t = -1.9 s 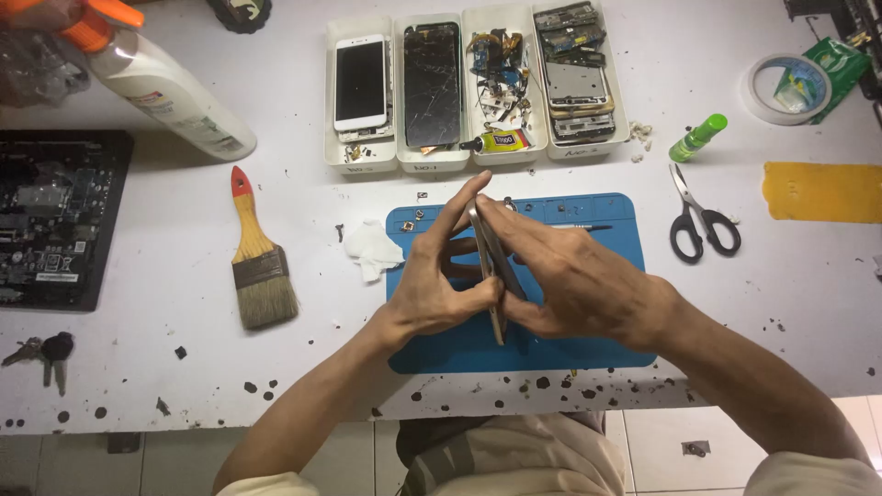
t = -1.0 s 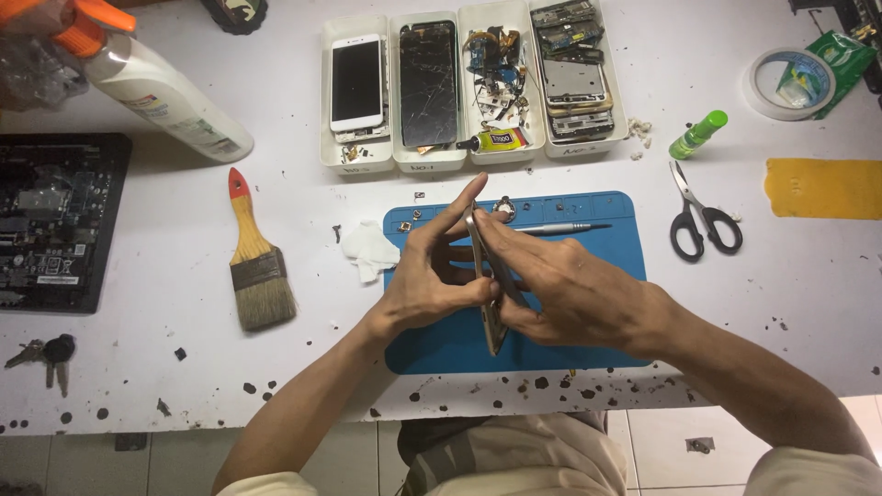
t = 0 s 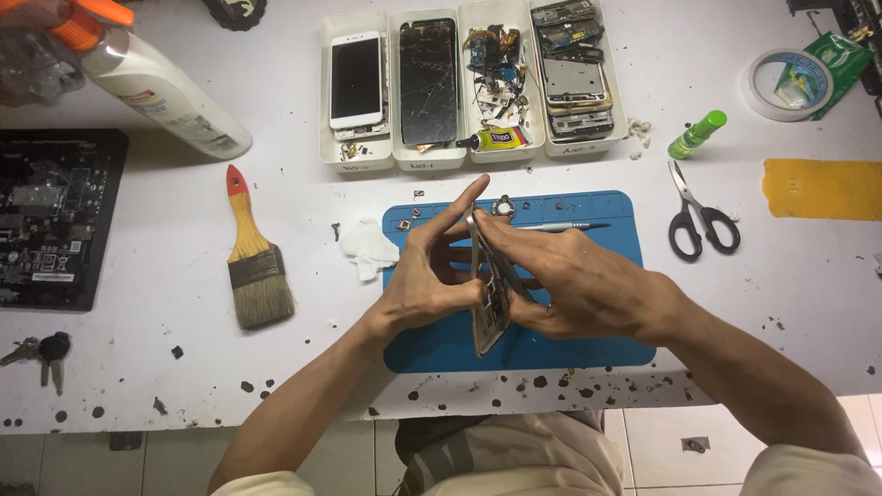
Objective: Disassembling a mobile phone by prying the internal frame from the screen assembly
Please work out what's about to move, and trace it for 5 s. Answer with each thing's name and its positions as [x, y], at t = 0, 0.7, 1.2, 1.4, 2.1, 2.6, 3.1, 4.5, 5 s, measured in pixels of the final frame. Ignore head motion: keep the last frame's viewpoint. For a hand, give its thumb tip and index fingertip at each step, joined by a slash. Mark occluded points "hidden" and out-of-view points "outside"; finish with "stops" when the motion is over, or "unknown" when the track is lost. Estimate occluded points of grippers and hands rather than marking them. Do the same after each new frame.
left hand: [485, 285]/[485, 175] [483, 284]/[479, 169] [487, 286]/[487, 175] [486, 285]/[483, 176] [485, 282]/[481, 179] [442, 275]/[421, 147] [450, 278]/[436, 141] [482, 339]/[486, 248] [465, 343]/[479, 228]
right hand: [505, 298]/[474, 215] [502, 293]/[474, 215] [488, 301]/[465, 223] [494, 297]/[465, 223] [512, 295]/[457, 227] [486, 335]/[492, 201] [483, 321]/[461, 212] [468, 295]/[495, 259] [481, 284]/[488, 246]

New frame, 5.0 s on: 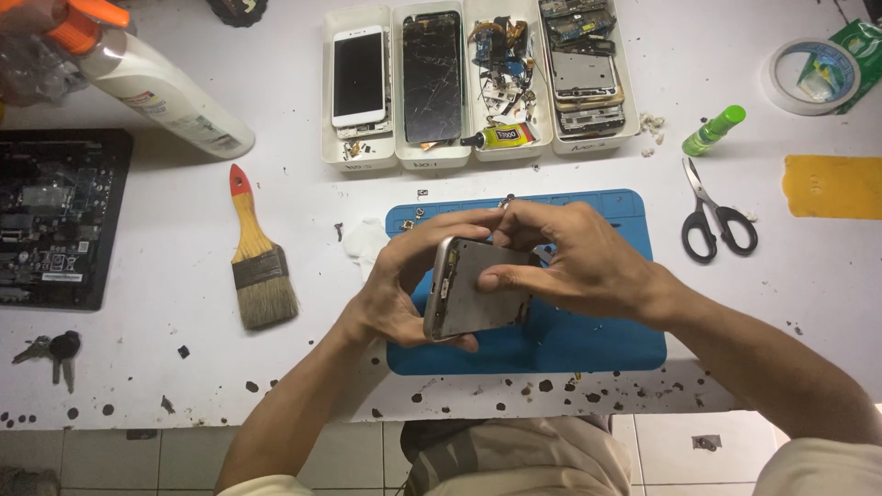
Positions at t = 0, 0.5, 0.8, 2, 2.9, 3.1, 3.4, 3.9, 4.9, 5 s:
left hand: [469, 352]/[484, 233] [485, 340]/[463, 239] [479, 338]/[463, 244] [490, 359]/[477, 275] [489, 339]/[490, 261] [490, 359]/[488, 276] [485, 349]/[486, 267] [483, 354]/[504, 237] [492, 241]/[503, 287] [491, 239]/[498, 284]
right hand: [486, 289]/[493, 250] [470, 266]/[484, 264] [465, 270]/[482, 280] [458, 274]/[494, 285] [465, 276]/[490, 275] [462, 278]/[501, 288] [465, 274]/[507, 291] [477, 278]/[523, 264] [458, 298]/[526, 259] [456, 295]/[522, 257]

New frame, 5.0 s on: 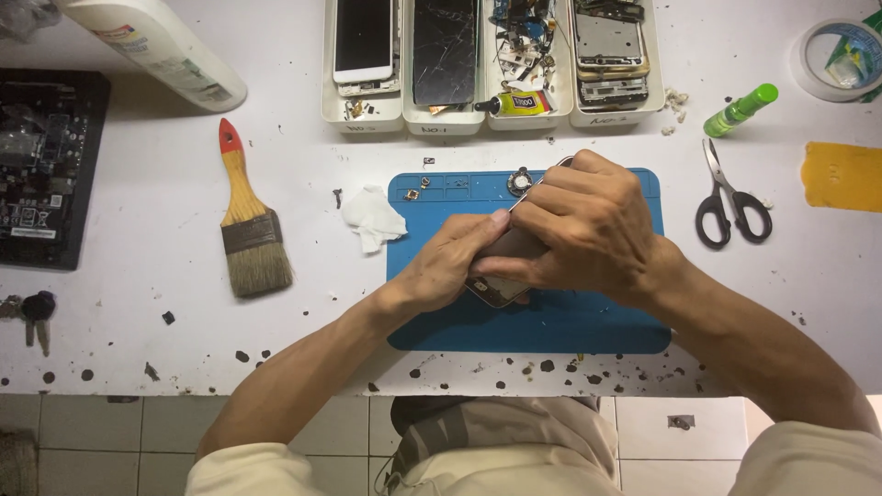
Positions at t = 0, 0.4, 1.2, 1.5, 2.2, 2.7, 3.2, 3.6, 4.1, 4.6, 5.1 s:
left hand: [505, 213]/[508, 261] [501, 207]/[531, 247] [496, 204]/[506, 273] [505, 219]/[543, 220] [482, 205]/[518, 173] [484, 207]/[521, 224] [476, 204]/[519, 199] [470, 200]/[516, 184] [476, 216]/[512, 182] [485, 244]/[504, 160] [481, 244]/[512, 157]
right hand: [466, 271]/[537, 233] [472, 269]/[535, 232] [477, 270]/[515, 235] [491, 255]/[530, 213] [497, 227]/[531, 156] [499, 232]/[535, 186] [510, 229]/[542, 208] [513, 221]/[539, 216] [517, 224]/[539, 225] [534, 239]/[555, 257] [525, 238]/[540, 253]

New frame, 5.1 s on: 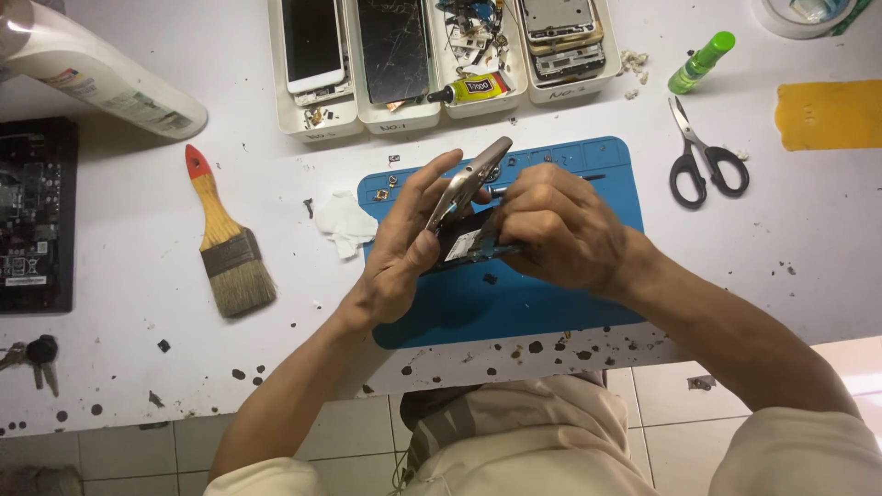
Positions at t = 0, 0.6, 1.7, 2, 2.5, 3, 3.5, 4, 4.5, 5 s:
left hand: [429, 239]/[456, 145] [433, 257]/[436, 152] [482, 266]/[482, 183] [483, 269]/[478, 175] [476, 263]/[480, 177] [479, 255]/[471, 167] [480, 256]/[480, 187] [496, 262]/[491, 184] [470, 260]/[457, 231] [464, 253]/[462, 231]
right hand: [479, 225]/[496, 239] [446, 277]/[495, 223] [464, 267]/[469, 235] [476, 264]/[473, 221] [489, 242]/[483, 199] [494, 231]/[504, 203] [491, 233]/[503, 203] [476, 223]/[481, 172] [464, 206]/[462, 154] [470, 203]/[475, 162]

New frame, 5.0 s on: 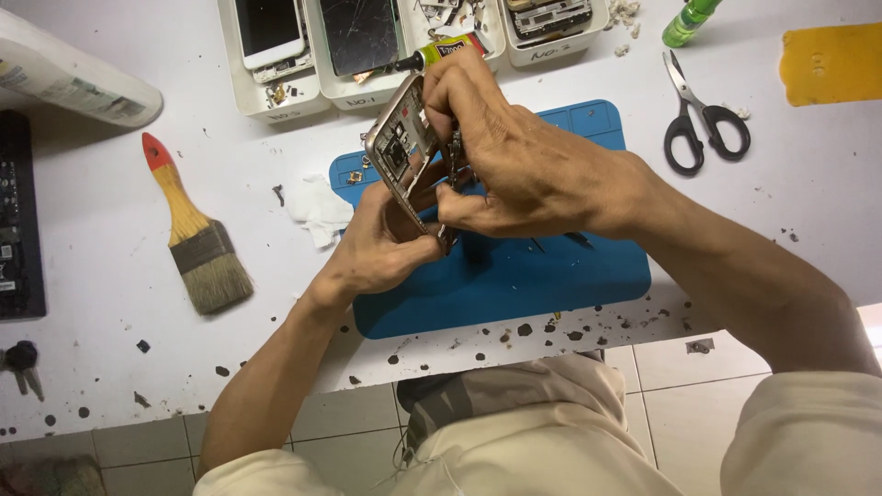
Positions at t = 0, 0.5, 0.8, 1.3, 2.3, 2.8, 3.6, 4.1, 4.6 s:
left hand: [443, 237]/[439, 214] [448, 236]/[444, 201] [454, 235]/[451, 152] [453, 243]/[441, 170] [420, 274]/[392, 118] [409, 209]/[418, 123] [431, 221]/[390, 117] [455, 239]/[417, 124] [458, 243]/[424, 127]
right hand: [443, 185]/[444, 139] [446, 195]/[455, 147] [438, 214]/[447, 152] [459, 228]/[447, 194] [469, 251]/[469, 225] [454, 272]/[449, 307] [459, 271]/[432, 117] [459, 270]/[418, 139] [471, 255]/[421, 154]

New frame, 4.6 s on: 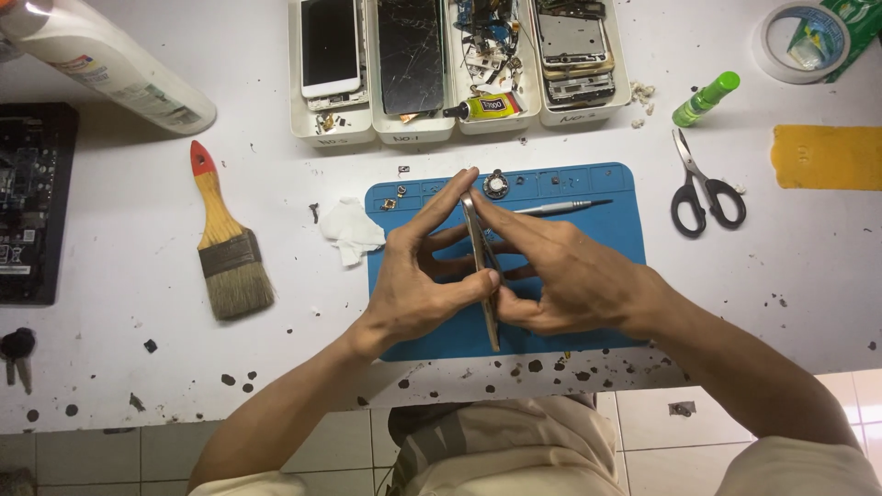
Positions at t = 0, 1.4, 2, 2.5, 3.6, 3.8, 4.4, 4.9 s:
thin metal pry tool: hidden hidden [561, 249] [544, 246] hidden hidden hidden [632, 288]
left hand: [494, 274]/[475, 169] [477, 280]/[476, 173] [486, 286]/[477, 174] [477, 296]/[481, 178] [478, 284]/[480, 177] [479, 284]/[484, 179] [476, 265]/[456, 150] [438, 212]/[438, 148]
right hand: [500, 288]/[470, 192] [506, 290]/[468, 199] [482, 311]/[462, 213] [487, 310]/[462, 219] [507, 310]/[455, 212] [508, 313]/[454, 213] [490, 306]/[448, 198] [537, 195]/[491, 172]

